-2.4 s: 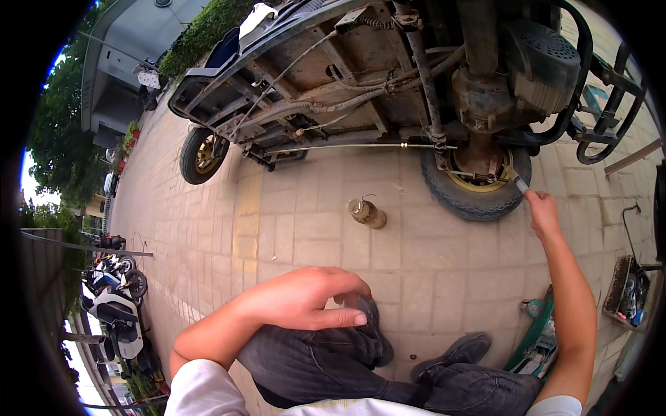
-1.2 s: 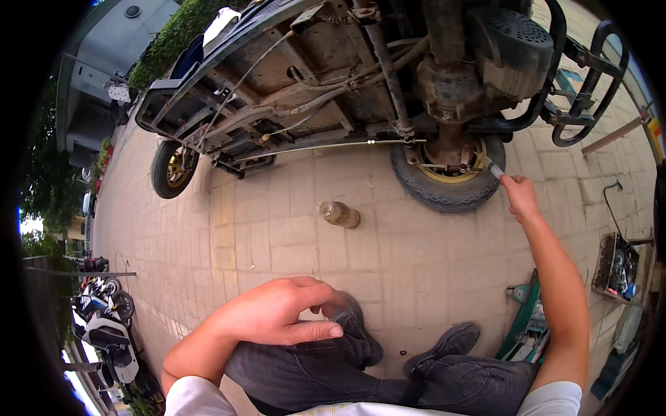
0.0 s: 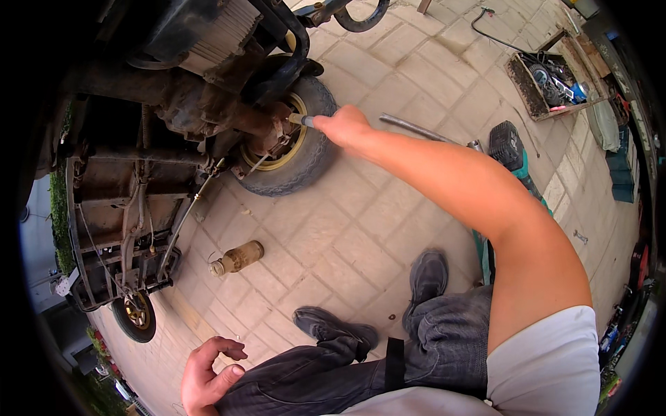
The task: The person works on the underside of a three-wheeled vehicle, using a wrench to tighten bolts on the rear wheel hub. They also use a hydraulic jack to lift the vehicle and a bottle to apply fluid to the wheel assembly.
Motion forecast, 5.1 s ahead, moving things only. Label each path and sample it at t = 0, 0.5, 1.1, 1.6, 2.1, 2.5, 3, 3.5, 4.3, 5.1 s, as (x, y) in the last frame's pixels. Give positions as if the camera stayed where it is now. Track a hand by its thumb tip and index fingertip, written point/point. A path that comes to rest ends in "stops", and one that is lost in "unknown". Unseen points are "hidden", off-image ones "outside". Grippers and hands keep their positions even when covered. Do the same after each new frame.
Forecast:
right hand: (313, 122)/(330, 130) (317, 126)/(331, 118) (316, 124)/(330, 115) (310, 122)/(324, 117) (311, 120)/(326, 116) stops

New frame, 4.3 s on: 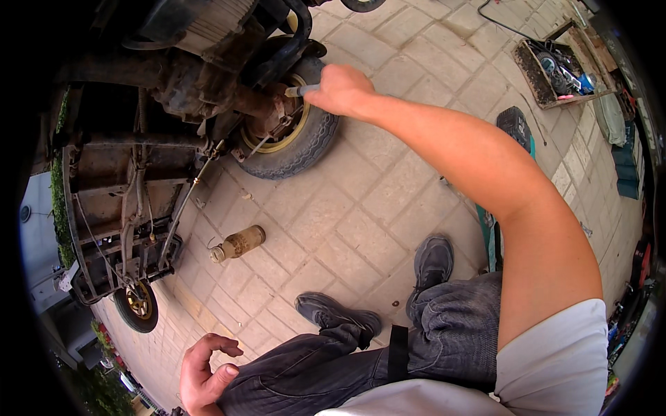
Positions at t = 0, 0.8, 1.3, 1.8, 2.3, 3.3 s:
clear plastic syringe: (304, 90) (307, 93) (303, 94) (305, 95) (302, 93) (279, 87)
right hand: (312, 97)/(330, 92) (318, 101)/(334, 94) (316, 100)/(331, 95) (317, 101)/(329, 89) (314, 97)/(324, 84) (283, 88)/(284, 67)

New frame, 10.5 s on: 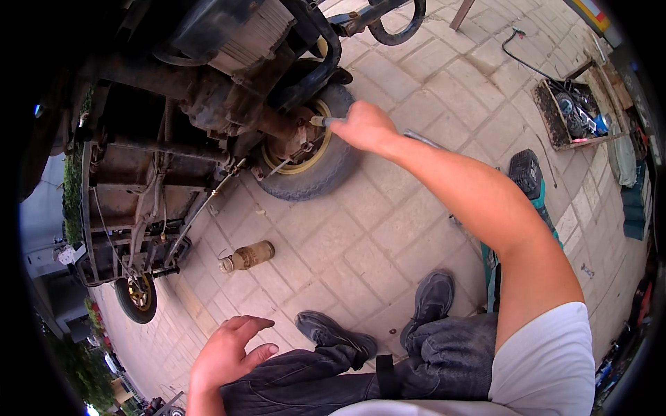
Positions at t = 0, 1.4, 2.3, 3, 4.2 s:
clear plastic syringe: (329, 122) (347, 122) (381, 114) (350, 118) (386, 98)
left hand: (279, 350)/(269, 326) (254, 278)/(258, 269) (188, 275)/(178, 264) (183, 275)/(178, 269) (181, 269)/(180, 263)
right hand: (334, 127)/(353, 130) (360, 123)/(368, 129) (393, 111)/(399, 117) (360, 121)/(370, 125) (393, 96)/(403, 103)

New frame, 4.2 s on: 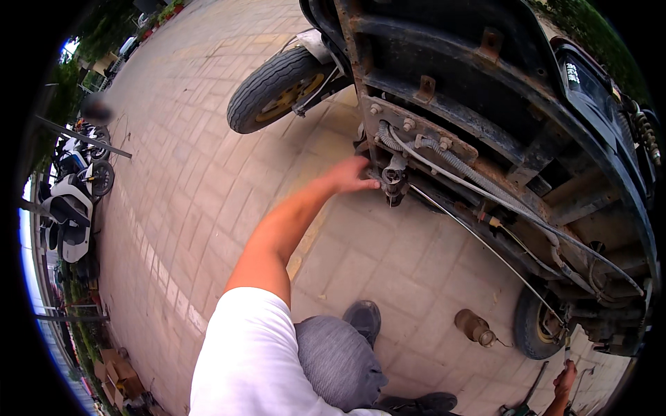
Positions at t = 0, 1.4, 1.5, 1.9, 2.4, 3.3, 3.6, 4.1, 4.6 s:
clear plastic syringe: (568, 354) hidden hidden hidden (562, 347) (560, 366) (538, 385) (507, 366) (463, 314)
left hand: (379, 186)/(369, 166) (385, 266)/(373, 255) (401, 292)/(391, 279) (430, 351)/(430, 330) (430, 370)/(424, 352) (422, 354)/(418, 337) (443, 329)/(467, 300) (455, 337)/(478, 321) (446, 333)/(470, 315)
right hand: (570, 360)/(566, 364) (561, 355)/(556, 354) (564, 353)/(560, 351) (564, 353)/(559, 354) (562, 358)/(557, 360) (560, 378)/(558, 378) (537, 400)/(546, 385) (511, 379)/(513, 373) (533, 369)/(544, 353)

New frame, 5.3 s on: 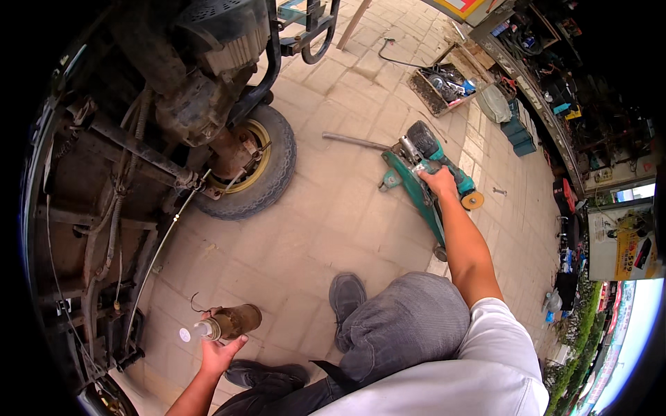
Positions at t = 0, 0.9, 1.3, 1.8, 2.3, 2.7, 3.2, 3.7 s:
clear plastic syringe: (198, 331) (140, 331) (134, 350) (154, 368) (176, 404) (181, 402) (134, 392) outside
brown oil bottle with wire hook: (232, 321) (156, 333) (151, 346) (170, 364) (183, 386) (190, 373) (163, 361) outside
green hydraulic floor jack: (418, 189) (370, 232) (317, 292) (267, 299) (217, 305) (200, 308) (206, 307) (206, 307)
metal jack handle bar: (356, 141) (356, 141) (356, 141) (356, 141) (356, 141) (356, 141) (367, 142) (371, 148)
left hand: (248, 340)/(222, 312) (175, 341)/(151, 323) (172, 357)/(144, 335) (191, 372)/(164, 353) (204, 392)/(176, 378) (215, 386)/(179, 363) (173, 371)/(153, 360) outside
right hand: (422, 175)/(443, 172) (400, 207)/(406, 216) (307, 285)/(331, 282) (268, 340)/(285, 323) (219, 331)/(226, 314) (207, 322)/(203, 307) (387, 160)/(390, 151) (386, 156)/(386, 148)

